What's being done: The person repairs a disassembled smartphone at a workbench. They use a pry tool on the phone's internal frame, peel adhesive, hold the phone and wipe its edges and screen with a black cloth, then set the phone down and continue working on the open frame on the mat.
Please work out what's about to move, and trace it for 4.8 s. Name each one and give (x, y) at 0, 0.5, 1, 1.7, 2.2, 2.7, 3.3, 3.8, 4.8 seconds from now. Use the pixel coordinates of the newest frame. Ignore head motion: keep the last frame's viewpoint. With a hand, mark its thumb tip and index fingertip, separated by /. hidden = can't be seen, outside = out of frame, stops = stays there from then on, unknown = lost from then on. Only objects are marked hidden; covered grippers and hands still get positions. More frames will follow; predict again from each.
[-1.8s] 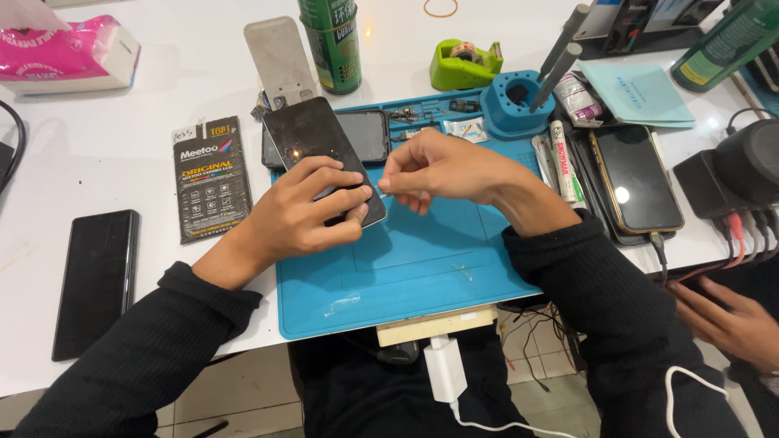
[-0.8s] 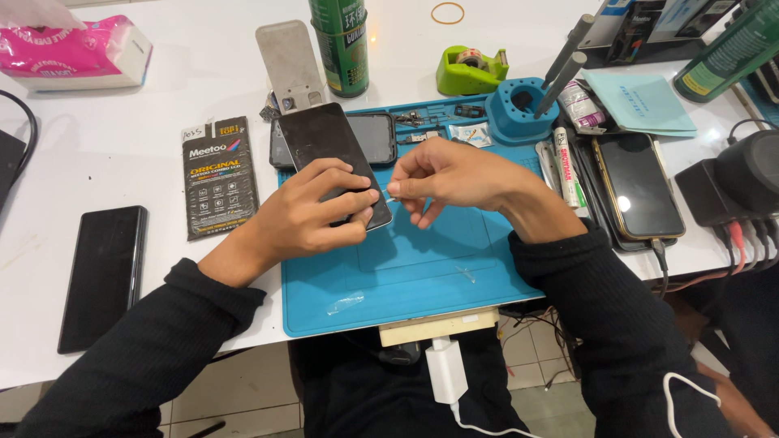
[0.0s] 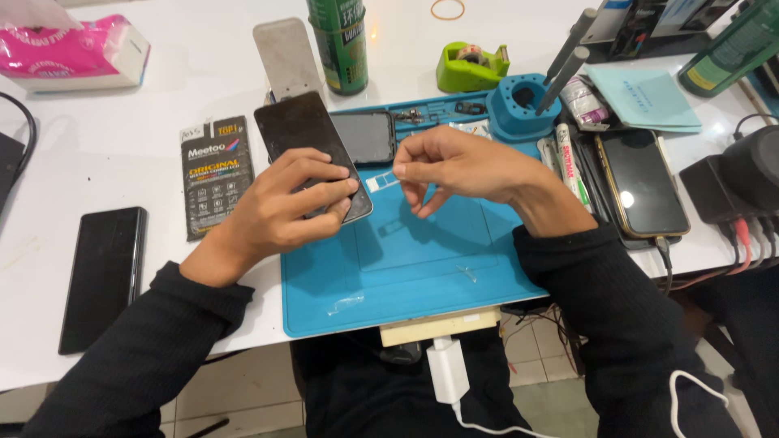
smartphone with exposed back frame: (312, 158) (255, 148) (246, 158) (270, 170) (299, 204) (304, 204) (327, 181) (325, 190) (342, 193)
small SIM card tray: (383, 181) (345, 184) (419, 120) (411, 145) (434, 130) stops
thin black pry card: (465, 155) (465, 155) (465, 155) (465, 155) (470, 157) (469, 141) (425, 149) (377, 158) (395, 155)
left hand: (348, 200)/(324, 211) (281, 145)/(259, 160) (274, 152)/(242, 166) (241, 130)/(234, 114) (268, 142)/(276, 131) (278, 147)/(290, 145) (294, 127)/(311, 117) (321, 142)/(327, 141) (347, 149)/(344, 141)
right hand: (395, 168)/(404, 188) (361, 173)/(371, 187) (433, 112)/(444, 127) (424, 138)/(446, 140) (442, 153)/(474, 130) (459, 150)/(473, 132) (374, 137)/(365, 143) (357, 153)/(353, 162) (371, 151)/(371, 162)

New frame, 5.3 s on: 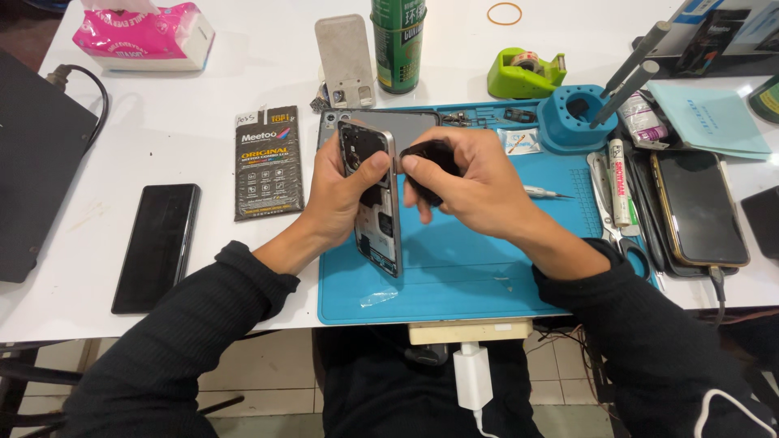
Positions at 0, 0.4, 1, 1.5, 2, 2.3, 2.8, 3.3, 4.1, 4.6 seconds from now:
thin black pry card: (430, 168) (423, 142) (428, 163) (434, 164) (444, 170) (444, 167) (441, 172) (441, 173) (441, 172) (431, 172)
left hand: (381, 155)/(379, 146) (373, 149)/(373, 142) (376, 154)/(371, 151) (386, 157)/(378, 151) (398, 163)/(390, 155) (394, 162)/(383, 154) (392, 160)/(382, 151) (395, 159)/(384, 151) (394, 163)/(389, 151) (393, 166)/(392, 157)
right hand: (408, 161)/(400, 166) (419, 151)/(401, 140) (405, 160)/(404, 171) (408, 163)/(411, 174) (419, 165)/(423, 171) (417, 164)/(422, 175) (414, 169)/(419, 179) (415, 169)/(424, 173) (416, 172)/(420, 185) (414, 154)/(420, 173)

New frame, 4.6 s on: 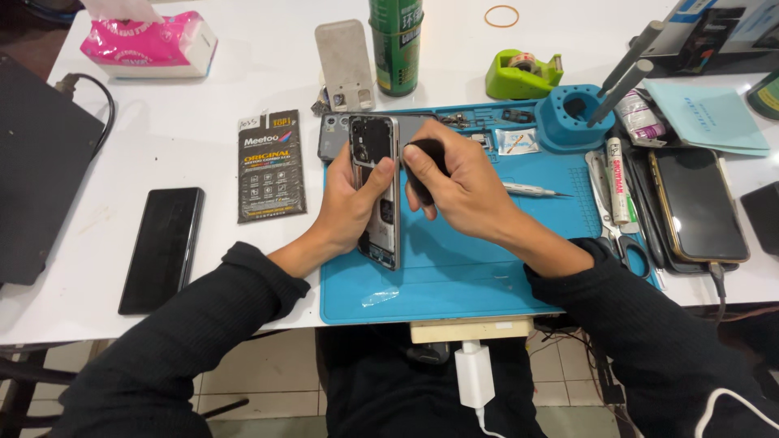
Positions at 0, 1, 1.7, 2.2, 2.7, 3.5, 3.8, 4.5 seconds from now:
smartphone with exposed back frame: (376, 191) (367, 181) (366, 180) (375, 189) (361, 159) (351, 145) (384, 142) (377, 145)
thin black pry card: (424, 168) (420, 151) (420, 151) (420, 161) (408, 190) (398, 220) (358, 278) (423, 186)
left hand: (388, 163)/(387, 154) (381, 158)/(370, 139) (371, 147)/(368, 134) (377, 144)/(388, 156) (359, 119)/(371, 127) (334, 105)/(368, 125) (376, 105)/(393, 122) (369, 109)/(393, 114)
right hand: (407, 150)/(414, 169) (406, 134)/(403, 150) (409, 130)/(404, 137) (398, 155)/(396, 160) (384, 183)/(390, 188) (379, 224)/(388, 234) (347, 285)/(358, 280) (406, 183)/(406, 195)

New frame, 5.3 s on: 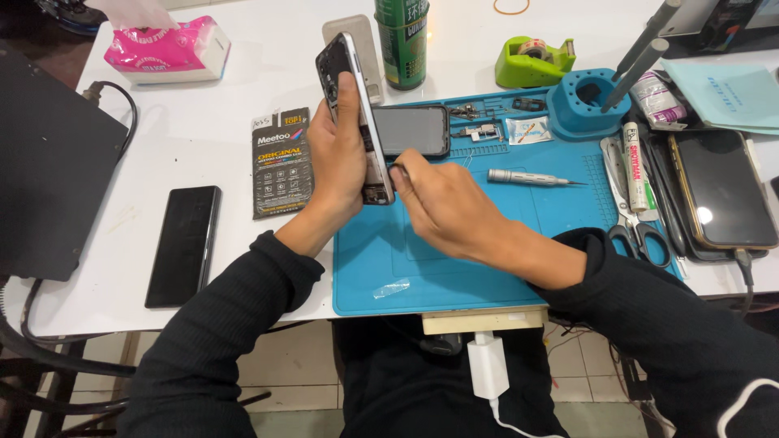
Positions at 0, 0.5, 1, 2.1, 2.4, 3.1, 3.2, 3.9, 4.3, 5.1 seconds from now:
smartphone with exposed back frame: (358, 119) (336, 114) (328, 112) (322, 121) (324, 124) (315, 126) (306, 126) (312, 126) (327, 133) (325, 140)
thin black pry card: (400, 172) (393, 193) (389, 199) (377, 197) (378, 202) (400, 186) (400, 189) (416, 152) (392, 169) (390, 200)
left hand: (345, 81)/(366, 103) (317, 77)/(345, 94) (301, 76)/(347, 81) (284, 79)/(332, 118) (305, 88)/(330, 130) (286, 100)/(324, 78) (287, 105)/(306, 75) (291, 104)/(321, 89) (312, 103)/(341, 110) (309, 105)/(334, 119)
right hand: (394, 178)/(406, 178) (382, 199)/(382, 195) (378, 204)/(381, 197) (371, 205)/(369, 194) (370, 209)/(369, 201) (380, 202)/(381, 146) (380, 188)/(386, 127) (403, 158)/(396, 146) (392, 173)/(383, 161) (387, 201)/(391, 189)

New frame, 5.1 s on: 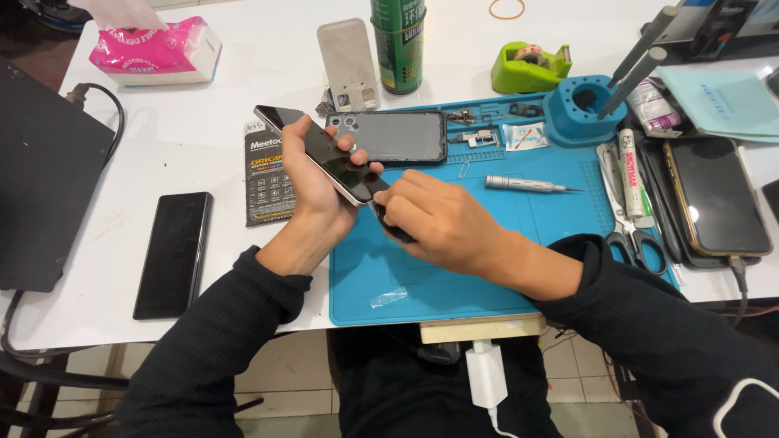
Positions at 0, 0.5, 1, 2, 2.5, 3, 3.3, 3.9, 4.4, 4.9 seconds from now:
smartphone with exposed back frame: (321, 155) (329, 152) (301, 130) (334, 150) (333, 152) (351, 138) (403, 191) (402, 158) (401, 189) (405, 186)
thin black pry card: (392, 221) (402, 223) (399, 190) (407, 179) (397, 190) (427, 152) (449, 158) (457, 129) (454, 149) (462, 148)
left hand: (304, 118)/(330, 132) (322, 117)/(340, 131) (307, 129)/(289, 71) (348, 162)/(351, 123) (338, 153)/(362, 122) (371, 154)/(381, 98) (404, 198)/(432, 167) (382, 129)/(386, 108) (387, 139)/(433, 147) (404, 144)/(430, 144)
right hand: (388, 221)/(394, 211) (403, 229)/(391, 214) (392, 178)/(384, 153) (393, 176)/(400, 198) (391, 189)/(385, 184) (414, 157)/(400, 143) (436, 130)/(419, 121) (422, 133)/(430, 82) (432, 131)/(429, 145) (439, 127)/(441, 146)

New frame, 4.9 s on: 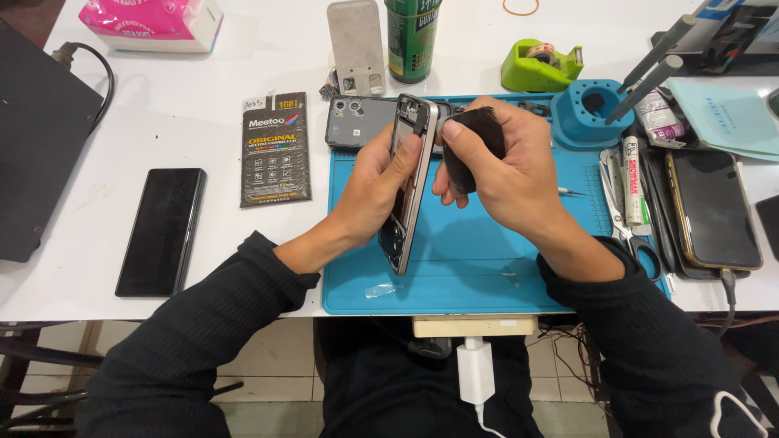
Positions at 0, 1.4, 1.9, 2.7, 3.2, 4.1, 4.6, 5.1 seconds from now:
smartphone with exposed back frame: (408, 183) (386, 168) (386, 167) (385, 161) (382, 154) (371, 141) (364, 135) (361, 137)
thin black pry card: (472, 147) (427, 181) (427, 182) (423, 188) (421, 195) (415, 202) (413, 210) (406, 218)
left hand: (411, 138)/(436, 141) (379, 119)/(402, 131) (376, 120)/(403, 130) (368, 111)/(400, 130) (360, 106)/(389, 136) (345, 91)/(377, 122) (340, 85)/(374, 117) (338, 85)/(371, 121)
right hand: (450, 125)/(450, 144) (407, 161)/(409, 181) (408, 162)/(411, 179) (403, 170)/(412, 178) (402, 176)/(410, 183) (397, 187)/(403, 194) (396, 194)/(407, 201) (390, 207)/(401, 211)

